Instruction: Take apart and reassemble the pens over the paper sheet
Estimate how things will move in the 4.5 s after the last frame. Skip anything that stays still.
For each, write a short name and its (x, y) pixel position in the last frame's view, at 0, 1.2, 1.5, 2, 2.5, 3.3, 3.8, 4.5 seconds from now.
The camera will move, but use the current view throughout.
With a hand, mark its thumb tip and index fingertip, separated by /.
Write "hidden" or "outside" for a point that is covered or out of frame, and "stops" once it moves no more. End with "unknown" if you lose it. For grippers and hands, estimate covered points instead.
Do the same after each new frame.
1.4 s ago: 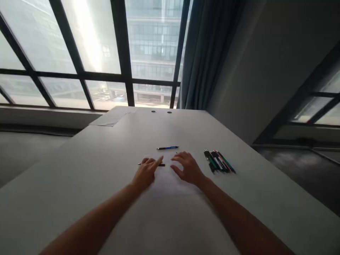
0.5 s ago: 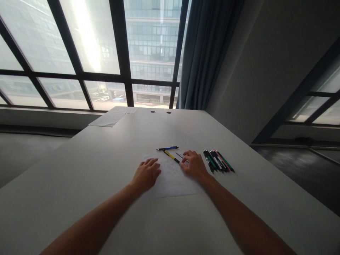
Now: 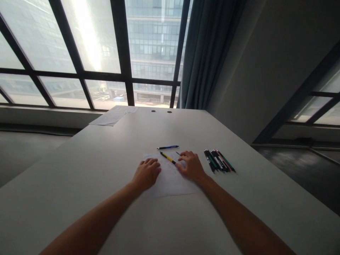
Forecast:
yellow and black pen: (168, 159) (157, 163) (153, 163) (152, 162) (156, 164) stops
thin ink refill: (180, 155) (180, 157) (176, 157) (176, 157) (169, 159) stops
left hand: (159, 168)/(160, 166) (158, 164)/(159, 164) (155, 162)/(156, 162) (155, 162)/(155, 162) (158, 164)/(159, 164) stops
right hand: (177, 164)/(178, 162) (187, 158)/(187, 161) (185, 156)/(183, 158) (185, 156)/(183, 159) (178, 156)/(177, 151) (183, 156)/(182, 158) (179, 157)/(177, 161) (177, 159)/(176, 162)

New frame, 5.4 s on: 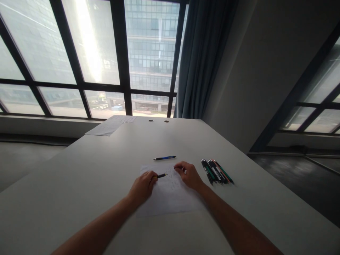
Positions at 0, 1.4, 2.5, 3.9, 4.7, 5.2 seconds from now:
yellow and black pen: (154, 178) (156, 179) (162, 178) (177, 177) (176, 175) (178, 172)
small silver pen tip: (176, 169) (169, 177) hidden hidden hidden hidden
right hand: (176, 169)/(174, 168) (169, 177)/(168, 179) (167, 176)/(161, 172) (166, 187)/(175, 184) (167, 176)/(169, 179) (170, 170)/(169, 174)

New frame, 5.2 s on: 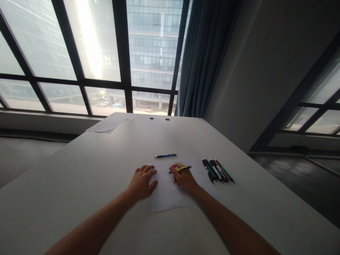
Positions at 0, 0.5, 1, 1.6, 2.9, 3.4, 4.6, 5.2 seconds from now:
yellow and black pen: (180, 169) (169, 174) (169, 174) (225, 170) (230, 172) stops
blue and black pen: (166, 156) (166, 156) (166, 156) (166, 156) (150, 166) (163, 173) (164, 175) (157, 176)
left hand: (155, 180)/(158, 171) (167, 193)/(172, 183) (166, 190)/(173, 181) (156, 175)/(158, 174) (152, 167)/(155, 166) (161, 177)/(161, 172) (163, 180)/(161, 177) (161, 178)/(162, 175)
right hand: (171, 168)/(170, 172) (171, 170)/(166, 162) (168, 167)/(166, 162) (223, 165)/(222, 164) (163, 176)/(163, 169) (172, 171)/(170, 170) (176, 168)/(175, 172) (169, 175)/(169, 181)

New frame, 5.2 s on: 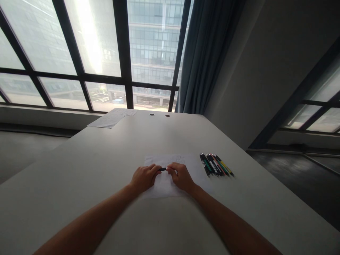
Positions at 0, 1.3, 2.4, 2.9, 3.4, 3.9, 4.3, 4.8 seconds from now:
small silver pen tip: (167, 169) (169, 164) (169, 166) (181, 158) (186, 158) stops
right hand: (167, 168)/(167, 173) (169, 165)/(169, 164) (168, 166)/(167, 166) (181, 159)/(177, 160) (187, 160)/(181, 154) (165, 170)/(164, 171) (182, 160)/(182, 161) (179, 163)/(177, 160)

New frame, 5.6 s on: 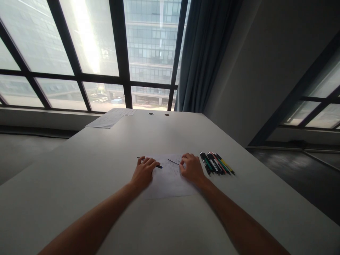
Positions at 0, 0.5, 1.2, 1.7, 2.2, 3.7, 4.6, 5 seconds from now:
blue and black pen: (150, 163) (156, 167) (155, 167) (149, 165) (151, 167) (155, 167) (156, 168) (157, 169)
thin ink refill: (175, 162) (174, 163) (175, 165) (173, 161) (169, 164) stops
left hand: (149, 170)/(161, 166) (146, 163)/(153, 157) (155, 172)/(160, 171) (154, 164)/(154, 164) (155, 167)/(157, 167) (157, 168)/(161, 166) (158, 169)/(162, 167) (159, 171)/(164, 168)
right hand: (182, 165)/(181, 166) (197, 152)/(195, 154) (179, 167)/(178, 168) (180, 161)/(179, 164) (175, 163)/(173, 166) (177, 161)/(176, 163) (174, 163)/(172, 166) (167, 167)/(166, 166)

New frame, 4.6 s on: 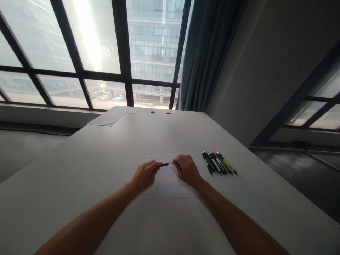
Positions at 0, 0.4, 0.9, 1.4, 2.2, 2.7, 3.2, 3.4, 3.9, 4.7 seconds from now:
small silver pen tip: hidden hidden (186, 158) (173, 162) (170, 166) (170, 166) (170, 167) (169, 165) (171, 166) (171, 167)
right hand: (175, 162)/(173, 165) (169, 166)/(168, 165) (185, 159)/(183, 160) (174, 164)/(172, 163) (170, 163)/(171, 169) (168, 167)/(167, 165) (168, 164)/(172, 167) (167, 167)/(169, 165) (170, 167)/(171, 168) (172, 165)/(171, 169)

